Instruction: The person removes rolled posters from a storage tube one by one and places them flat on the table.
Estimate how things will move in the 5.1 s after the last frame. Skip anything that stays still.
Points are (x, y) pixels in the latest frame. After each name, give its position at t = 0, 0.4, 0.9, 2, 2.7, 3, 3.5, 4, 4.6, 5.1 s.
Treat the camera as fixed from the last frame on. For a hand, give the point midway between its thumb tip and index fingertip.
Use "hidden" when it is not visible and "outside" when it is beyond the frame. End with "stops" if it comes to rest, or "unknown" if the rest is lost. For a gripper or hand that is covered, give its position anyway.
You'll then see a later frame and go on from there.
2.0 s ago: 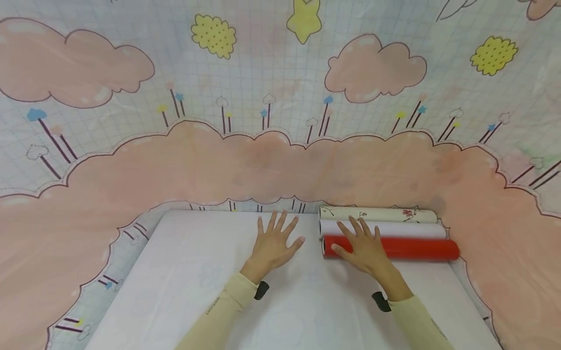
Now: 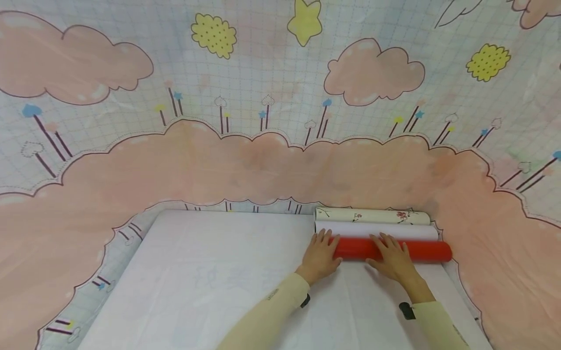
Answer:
red storage tube: (387, 250) (386, 250) (387, 252) (387, 264) (373, 263) (365, 265) (349, 265) (336, 266) stops
left hand: (334, 246) (334, 249) (335, 252) (328, 261) (308, 260) (298, 263) (283, 265) (274, 267) (272, 264) (250, 255)
right hand: (363, 248) (365, 251) (365, 253) (366, 263) (348, 262) (339, 264) (324, 266) (314, 268) (311, 267) (295, 268)

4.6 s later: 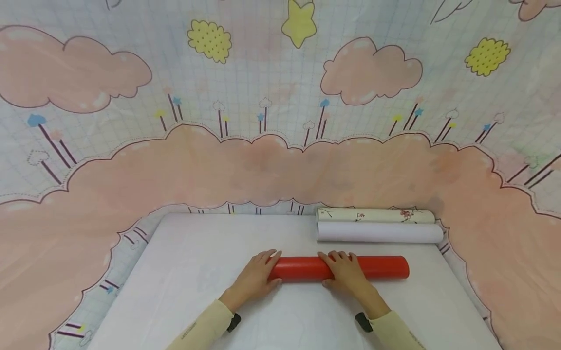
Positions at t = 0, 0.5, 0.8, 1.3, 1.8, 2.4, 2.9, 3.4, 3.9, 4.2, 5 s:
red storage tube: (335, 267) (336, 268) (336, 268) (336, 267) (336, 267) (336, 266) (336, 267) (336, 266) (339, 269) (342, 268) (351, 267)
left hand: (275, 265) (252, 256) (254, 264) (260, 264) (261, 266) (259, 267) (250, 264) (251, 266) (251, 266) (251, 266) (236, 264)
right hand: (314, 268) (297, 269) (297, 269) (297, 267) (297, 267) (297, 267) (296, 267) (299, 267) (300, 268) (303, 268) (311, 267)

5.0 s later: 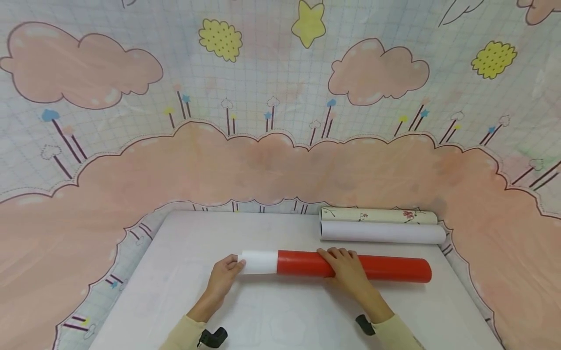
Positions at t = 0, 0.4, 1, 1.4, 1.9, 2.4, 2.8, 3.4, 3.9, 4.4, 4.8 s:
red storage tube: (355, 266) (361, 266) (368, 267) (372, 268) (375, 268) (380, 268) (387, 266) (390, 262) (395, 256) (395, 252) (396, 250)
glossy poster with two photos: (261, 262) (261, 260) (266, 260) (266, 260) (258, 259) (248, 257) (240, 254) (235, 252) stops
left hand: (241, 261) (230, 259) (220, 256) (211, 256) (200, 255) (190, 256) (180, 258) (176, 258) stops
right hand: (315, 265) (320, 264) (327, 265) (330, 266) (334, 265) (339, 263) (347, 260) (352, 259) (357, 254) (360, 249) (366, 248)

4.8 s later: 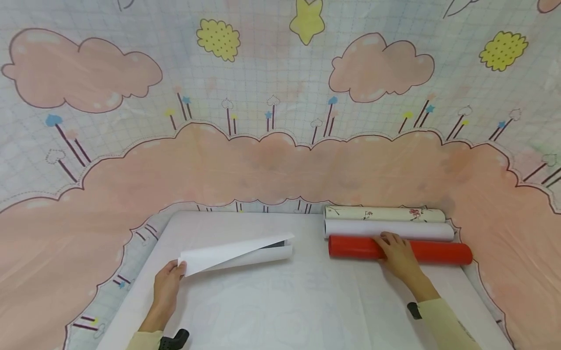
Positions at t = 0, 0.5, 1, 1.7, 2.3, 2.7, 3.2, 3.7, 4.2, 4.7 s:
glossy poster with two photos: (237, 255) (251, 253) (272, 244) (280, 253) (287, 273) (288, 276) (291, 262) (290, 255) (295, 256) (298, 257)
left hand: (178, 260) (193, 251) (212, 237) (231, 242) (231, 241) (229, 238) (241, 251) (254, 253) stops
right hand: (371, 248) (360, 244) (330, 248) (312, 266) (320, 264) (320, 264) (324, 261) (323, 260) (318, 256) (324, 252)

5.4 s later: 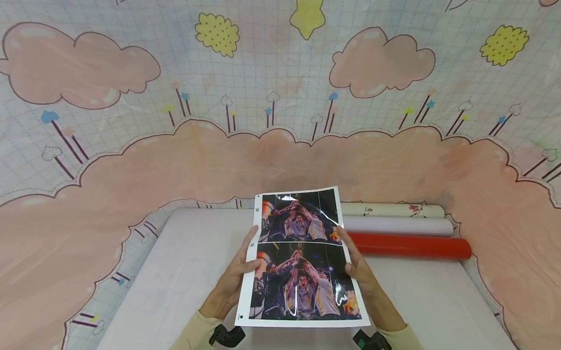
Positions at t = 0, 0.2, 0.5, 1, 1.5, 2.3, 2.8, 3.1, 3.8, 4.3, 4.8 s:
glossy poster with two photos: (300, 246) (296, 245) (296, 245) (304, 268) (309, 277) (298, 255) (293, 256) (283, 255) (265, 247) (244, 247) (224, 250)
left hand: (253, 242) (250, 239) (252, 244) (260, 259) (264, 266) (255, 251) (252, 250) (243, 249) (217, 252) (198, 249) (180, 249)
right hand: (335, 242) (329, 243) (327, 242) (327, 242) (338, 235) (327, 241) (322, 243) (314, 251) (295, 242) (273, 241) (255, 242)

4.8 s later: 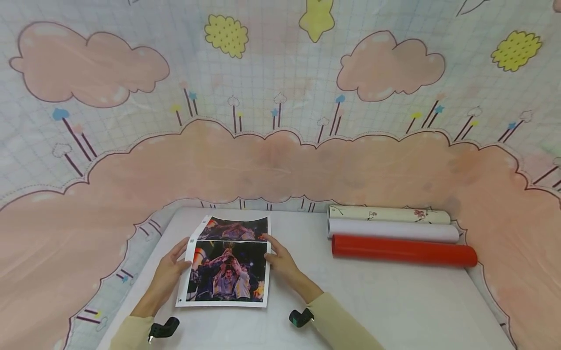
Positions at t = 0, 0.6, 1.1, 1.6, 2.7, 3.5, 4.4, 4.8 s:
glossy poster with two photos: (227, 251) (216, 251) (209, 248) (204, 247) stops
left hand: (184, 249) (173, 250) (166, 251) (162, 250) (186, 236) (236, 240) (284, 235) (299, 229)
right hand: (259, 244) (249, 247) (239, 256) (233, 253) (261, 250) (307, 259) (349, 250) (358, 240)

